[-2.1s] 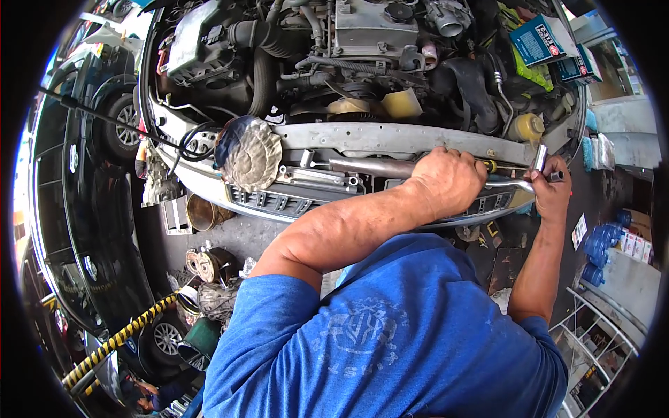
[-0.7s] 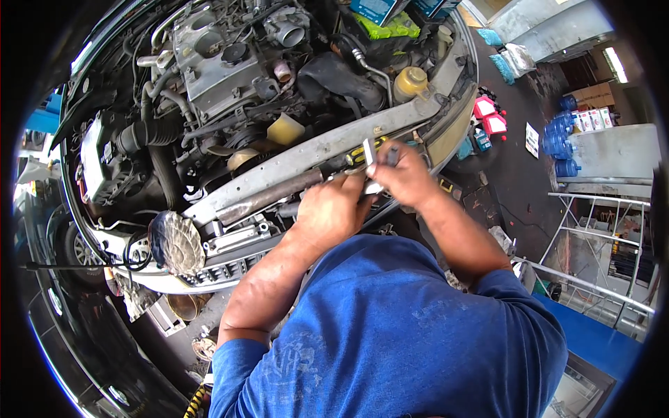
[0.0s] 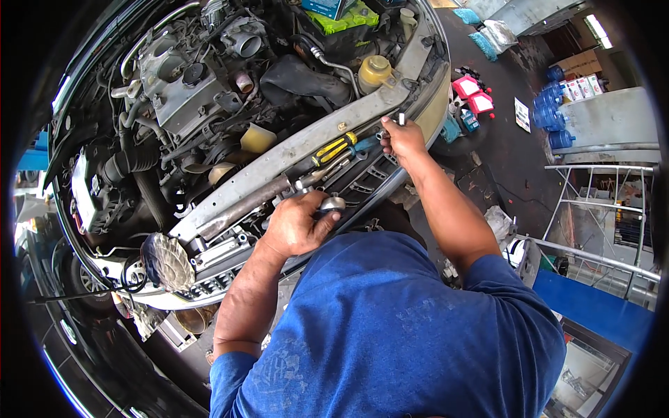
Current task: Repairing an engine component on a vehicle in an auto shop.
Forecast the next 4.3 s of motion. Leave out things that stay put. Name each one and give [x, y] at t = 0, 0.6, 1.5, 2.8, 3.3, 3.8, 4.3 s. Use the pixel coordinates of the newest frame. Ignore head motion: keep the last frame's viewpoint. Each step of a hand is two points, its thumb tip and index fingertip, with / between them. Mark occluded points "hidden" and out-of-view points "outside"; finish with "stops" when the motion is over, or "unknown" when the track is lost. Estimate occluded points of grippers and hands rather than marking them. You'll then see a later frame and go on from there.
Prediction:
large chrome ratchet wrench: [328, 205] [324, 215] [322, 233] hidden hidden hidden hidden
ratchet with blue and black handle: [370, 142] [370, 142] [370, 142] [270, 79] [278, 17] [242, 60] [234, 74]
long chrome socket: [401, 120] [388, 141] [333, 209] [286, 71] [265, 37] stops
left hand: [333, 216]/[328, 205] [331, 227]/[325, 211] [328, 246]/[325, 232] [235, 151]/[213, 128] [245, 176]/[229, 167] [246, 166]/[231, 157] [284, 101]/[271, 89]
right hand: [384, 116]/[385, 127] [380, 125]/[376, 132] [336, 203]/[330, 192] [286, 93]/[284, 65] [265, 45]/[262, 39] [261, 47]/[263, 40] [259, 45]/[262, 37]

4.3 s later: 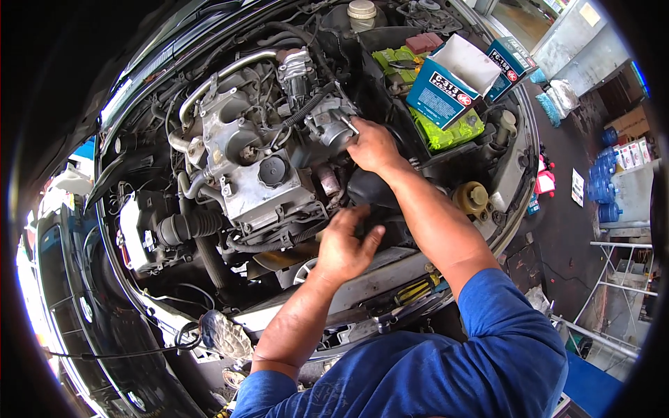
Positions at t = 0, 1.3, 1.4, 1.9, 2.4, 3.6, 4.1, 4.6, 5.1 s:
ratchet with blue and black handle: [314, 155] [317, 173] [331, 154] [384, 84] hidden [345, 108] [353, 99] [349, 143] [310, 180]
long chrome socket: [350, 124] [343, 123] [358, 122] [364, 115] [369, 109] hidden hidden hidden [327, 136]
left hand: [375, 231]/[362, 210] [298, 166]/[296, 165] [317, 142]/[314, 138] [388, 86]/[388, 83] [333, 142]/[320, 162] [353, 103]/[359, 95] [368, 95]/[375, 91] [361, 167]/[322, 139] [311, 214]/[291, 202]
right hand: [346, 133]/[350, 122] [350, 144]/[350, 116] [353, 139]/[353, 116] [352, 130]/[353, 110] [369, 121]/[362, 102] [344, 136]/[343, 123] [344, 132]/[346, 126] [351, 151]/[354, 131] [332, 157]/[340, 132]

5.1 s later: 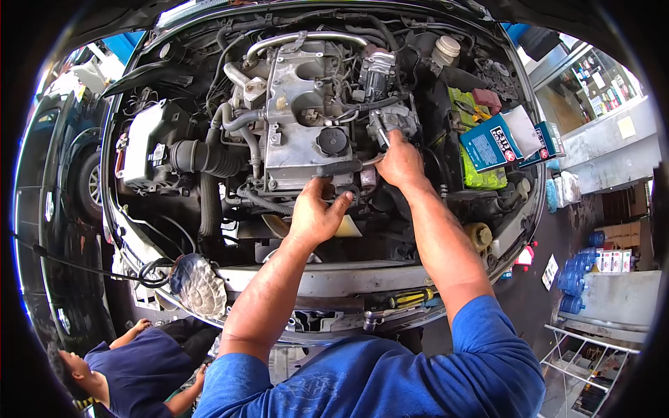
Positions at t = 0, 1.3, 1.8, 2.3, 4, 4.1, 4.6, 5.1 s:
ratchet with blue and black handle: [350, 166] hidden hidden [410, 127] [364, 134] [371, 132] [361, 124] [367, 119]
left hand: [346, 196]/[328, 177] [452, 121]/[448, 116] [390, 137]/[368, 131] [417, 132]/[420, 110] [393, 127]/[385, 108] [407, 125]/[413, 110] [408, 124]/[419, 112] [412, 121]/[423, 113]
right hand: [377, 155]/[393, 137] [419, 136]/[420, 121] unknown

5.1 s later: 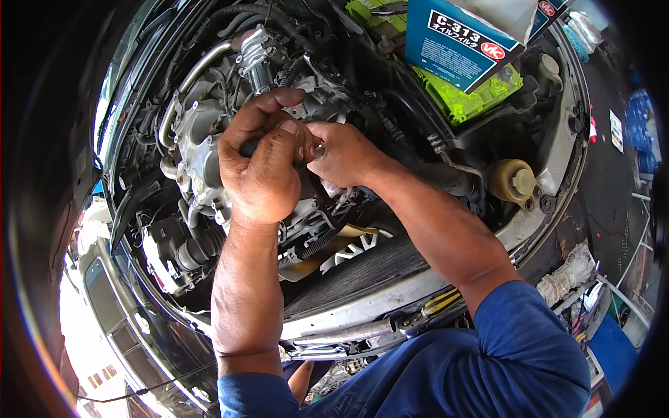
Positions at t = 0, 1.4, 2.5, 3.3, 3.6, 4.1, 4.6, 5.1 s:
ratchet with blue and black handle: [261, 148] [301, 143] [328, 123] [314, 113] [311, 129] [305, 159] [318, 108] [289, 108]
long chrome socket: hidden [335, 105] [360, 112] hidden hidden hidden hidden hidden
left hand: [285, 129]/[297, 98] [297, 137]/[287, 109] [275, 143]/[244, 116] [267, 159]/[253, 138] [356, 77]/[335, 48] [292, 172]/[263, 167] [322, 85]/[298, 75] [310, 105]/[274, 90]
right hand: [312, 155]/[306, 148] [340, 127]/[343, 107] [358, 127]/[363, 115] [343, 134]/[348, 122] [327, 124]/[334, 127] [338, 129]/[345, 115] [331, 126]/[336, 130] [333, 134]/[335, 129]

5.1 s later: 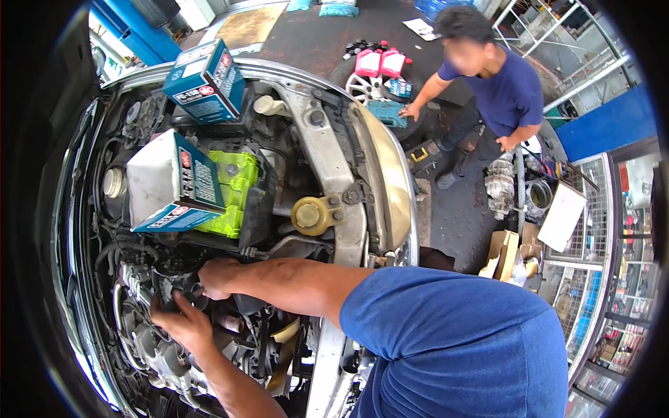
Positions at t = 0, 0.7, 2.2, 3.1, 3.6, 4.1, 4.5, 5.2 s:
ratchet with blue and black handle: [178, 298] hidden [197, 270] [224, 323] [224, 325] [225, 327] [225, 328] [193, 276]
left hand: [181, 293]/[160, 297] [192, 251]/[171, 248] [182, 260]/[183, 256] [217, 339]/[220, 340] [203, 314]/[193, 317] [197, 287]/[192, 291] [210, 328]/[204, 330] [192, 282]/[190, 284]
right hand: [216, 288]/[217, 282] [215, 275]/[218, 265] [221, 285]/[223, 275] [239, 304]/[232, 289] [230, 299]/[226, 286] [228, 297]/[219, 278] [231, 304]/[224, 277] [220, 301]/[219, 286]

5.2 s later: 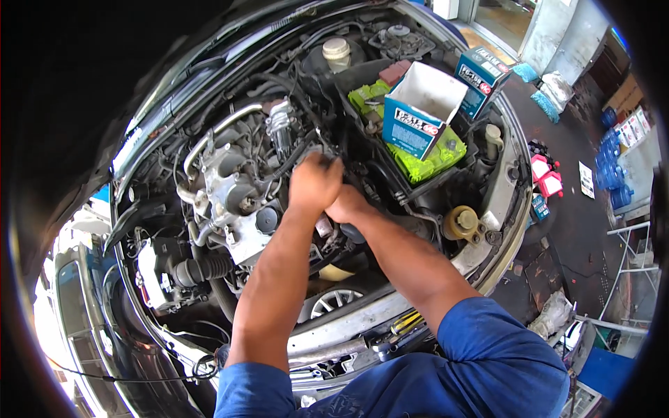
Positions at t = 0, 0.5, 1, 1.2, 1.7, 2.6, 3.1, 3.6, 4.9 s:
ratchet with blue and black handle: [326, 162] [313, 195] [326, 168] [338, 156] [301, 221] [311, 200] [303, 206] [306, 220] [318, 191]
left hand: [335, 164]/[325, 164] [313, 181]/[312, 164] [339, 165]/[347, 157] [348, 158]/[353, 152] [288, 222]/[272, 204] [311, 186]/[319, 175] [302, 203]/[293, 191] [291, 226]/[276, 208] [324, 175]/[335, 168]
right hand: [318, 199]/[325, 189] [322, 210]/[330, 199] [320, 204]/[324, 203] [319, 200]/[326, 196] [316, 216]/[332, 194] [323, 213]/[326, 207] [324, 210]/[333, 199] [321, 214]/[334, 196] [318, 205]/[324, 204]

